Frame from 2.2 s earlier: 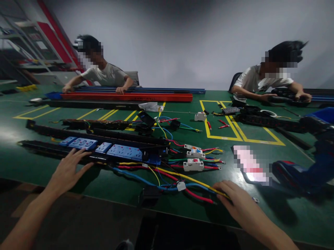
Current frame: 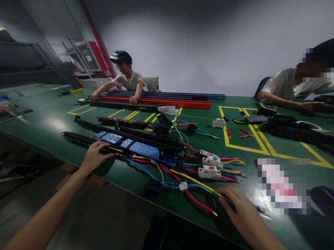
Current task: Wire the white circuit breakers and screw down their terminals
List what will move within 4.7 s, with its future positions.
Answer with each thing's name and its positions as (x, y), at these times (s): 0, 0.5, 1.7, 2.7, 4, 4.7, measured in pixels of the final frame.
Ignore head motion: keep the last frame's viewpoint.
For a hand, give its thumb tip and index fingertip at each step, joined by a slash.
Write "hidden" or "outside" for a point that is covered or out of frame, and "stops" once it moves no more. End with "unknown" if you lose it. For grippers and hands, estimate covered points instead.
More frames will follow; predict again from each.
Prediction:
black socket strip with coloured wires and small module: (112, 151) (106, 146) (108, 152) (114, 152) (109, 148) (109, 148)
left hand: (114, 151)/(110, 145) (123, 169)/(122, 150) (153, 162)/(157, 158) (151, 174)/(158, 166) (150, 191)/(144, 176) (152, 177)/(146, 165)
right hand: (222, 196)/(216, 192) (218, 192)/(213, 188) (217, 191)/(212, 184) (220, 191)/(215, 184) (161, 181)/(160, 180) (158, 171)/(156, 169)

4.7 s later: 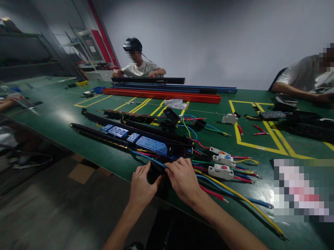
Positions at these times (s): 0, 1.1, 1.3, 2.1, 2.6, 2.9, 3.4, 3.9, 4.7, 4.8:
black socket strip with coloured wires and small module: (116, 142) (116, 144) (116, 144) (116, 143) (116, 145) (117, 144) (119, 145) (119, 145) (126, 147) (126, 146)
left hand: (160, 173)/(154, 161) (150, 168)/(144, 154) (162, 169)/(160, 156) (165, 162)/(158, 159) (159, 175)/(150, 154) (148, 164)/(146, 153) (147, 163)/(146, 153) (145, 163)/(142, 150) (211, 194)/(216, 182) (212, 196)/(216, 184)
right hand: (167, 168)/(164, 165) (166, 179)/(163, 177) (168, 178)/(166, 178) (176, 179)/(174, 178) (199, 202)/(189, 195) (215, 196)/(214, 193) (215, 192)/(216, 192) (226, 199)/(225, 192) (244, 181)/(237, 176) (243, 180)/(236, 177)

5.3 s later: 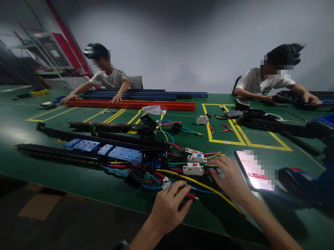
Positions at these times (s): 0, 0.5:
right hand: (213, 168)/(209, 163) (209, 129)/(208, 125)

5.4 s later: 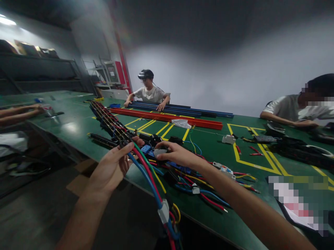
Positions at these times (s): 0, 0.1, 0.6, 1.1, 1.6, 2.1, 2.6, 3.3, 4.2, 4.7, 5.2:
black segmented socket strip with coloured wires and junction box: (118, 133) (117, 136) (129, 147) (132, 149) (133, 147) (134, 146) (136, 146) (137, 151) (131, 153) (133, 154) (135, 152)
right hand: (157, 157)/(154, 148) (163, 152)/(159, 146) (164, 152)/(158, 148) (164, 155)/(162, 148) outside/(177, 228) outside/(162, 217) outside/(179, 221) (211, 231)/(204, 193) outside/(214, 209) outside/(223, 248) (214, 242)/(203, 238)

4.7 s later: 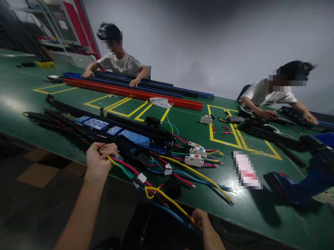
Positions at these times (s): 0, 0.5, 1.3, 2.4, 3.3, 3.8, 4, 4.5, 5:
black segmented socket strip with coloured wires and junction box: (86, 137) (87, 135) (89, 139) (85, 147) (73, 141) (74, 142) (74, 142) (76, 142) (81, 141)
left hand: (105, 145)/(102, 149) (103, 145)/(102, 148) (115, 150)/(114, 149) (110, 160)/(95, 173) (120, 138)/(130, 128) (121, 142)/(122, 128) (117, 141)/(114, 125) (90, 138)/(70, 137) (93, 137)/(77, 132)
right hand: outside/(188, 213) (179, 216)/(172, 210) (190, 197)/(176, 183) (187, 187)/(182, 183) (188, 188)/(182, 183) (188, 188)/(182, 183) (188, 188)/(182, 183) (187, 187)/(182, 183) (188, 188)/(186, 187)

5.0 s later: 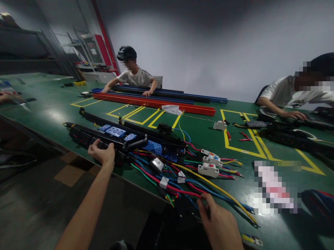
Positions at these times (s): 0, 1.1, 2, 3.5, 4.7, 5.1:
black segmented socket strip with coloured wires and junction box: (103, 148) (114, 154) (117, 156) (116, 154) (116, 154) (119, 155)
left hand: (113, 144)/(100, 139) (184, 249)/(193, 198) (203, 199)/(202, 198) (159, 178)/(162, 174) (195, 202)/(198, 197) (203, 200)/(203, 198)
right hand: (202, 201)/(200, 200) (217, 201)/(215, 201) (213, 196)/(210, 196) stops

